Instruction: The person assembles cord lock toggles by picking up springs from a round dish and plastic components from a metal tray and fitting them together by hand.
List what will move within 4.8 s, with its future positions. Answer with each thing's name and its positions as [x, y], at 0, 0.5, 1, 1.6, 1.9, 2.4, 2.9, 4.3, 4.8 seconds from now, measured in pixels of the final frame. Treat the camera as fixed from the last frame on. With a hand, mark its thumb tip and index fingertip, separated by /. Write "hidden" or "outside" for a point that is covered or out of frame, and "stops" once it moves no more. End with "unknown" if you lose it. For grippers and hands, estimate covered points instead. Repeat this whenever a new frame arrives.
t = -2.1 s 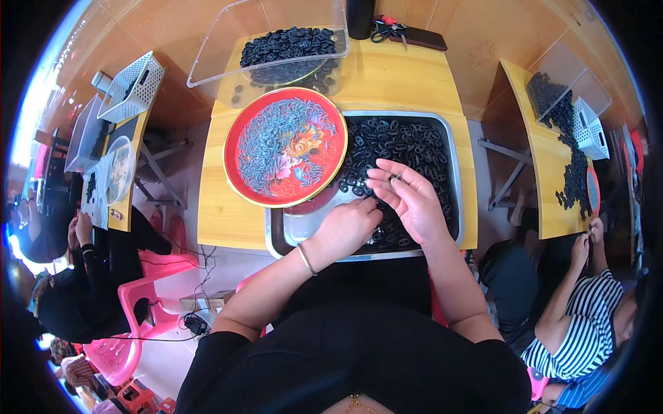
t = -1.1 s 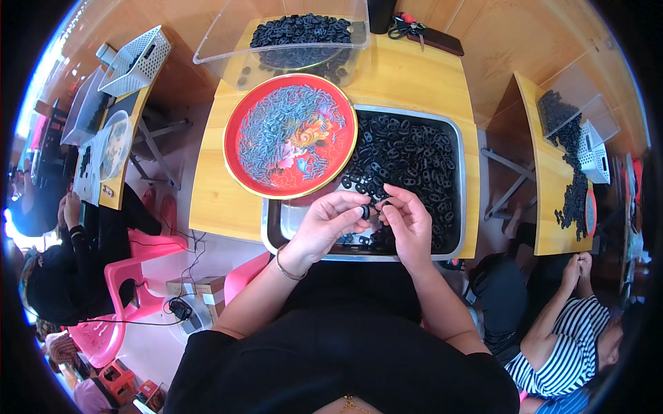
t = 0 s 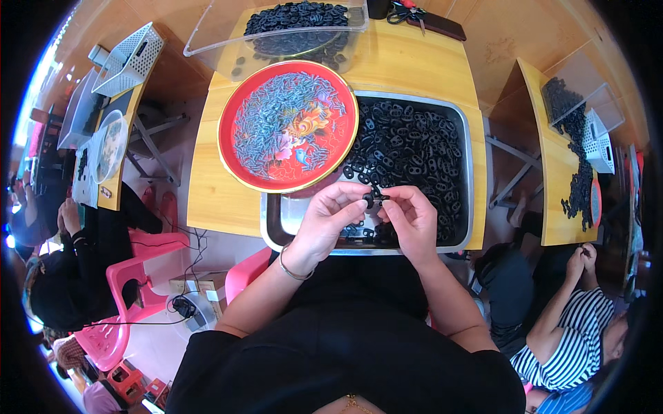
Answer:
black plastic toggle housing: [369, 200] [370, 201] [369, 199] [372, 201] [372, 202] [373, 203] [373, 204] [373, 207] [375, 212]
right hand: [389, 202]/[387, 191] [387, 205]/[387, 194] [385, 207]/[387, 196] [383, 206]/[386, 198] [383, 207]/[385, 197] [383, 208]/[385, 201] [382, 209]/[385, 202] [375, 217]/[376, 191] [371, 222]/[374, 201]

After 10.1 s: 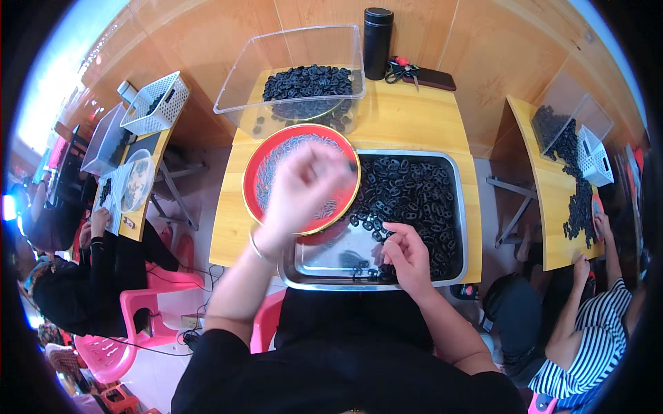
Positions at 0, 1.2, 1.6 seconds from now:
left hand: [345, 168]/[343, 155] [304, 181]/[303, 178] [300, 195]/[301, 191]
right hand: [390, 242]/[389, 224] [384, 242]/[379, 236] [383, 242]/[379, 238]

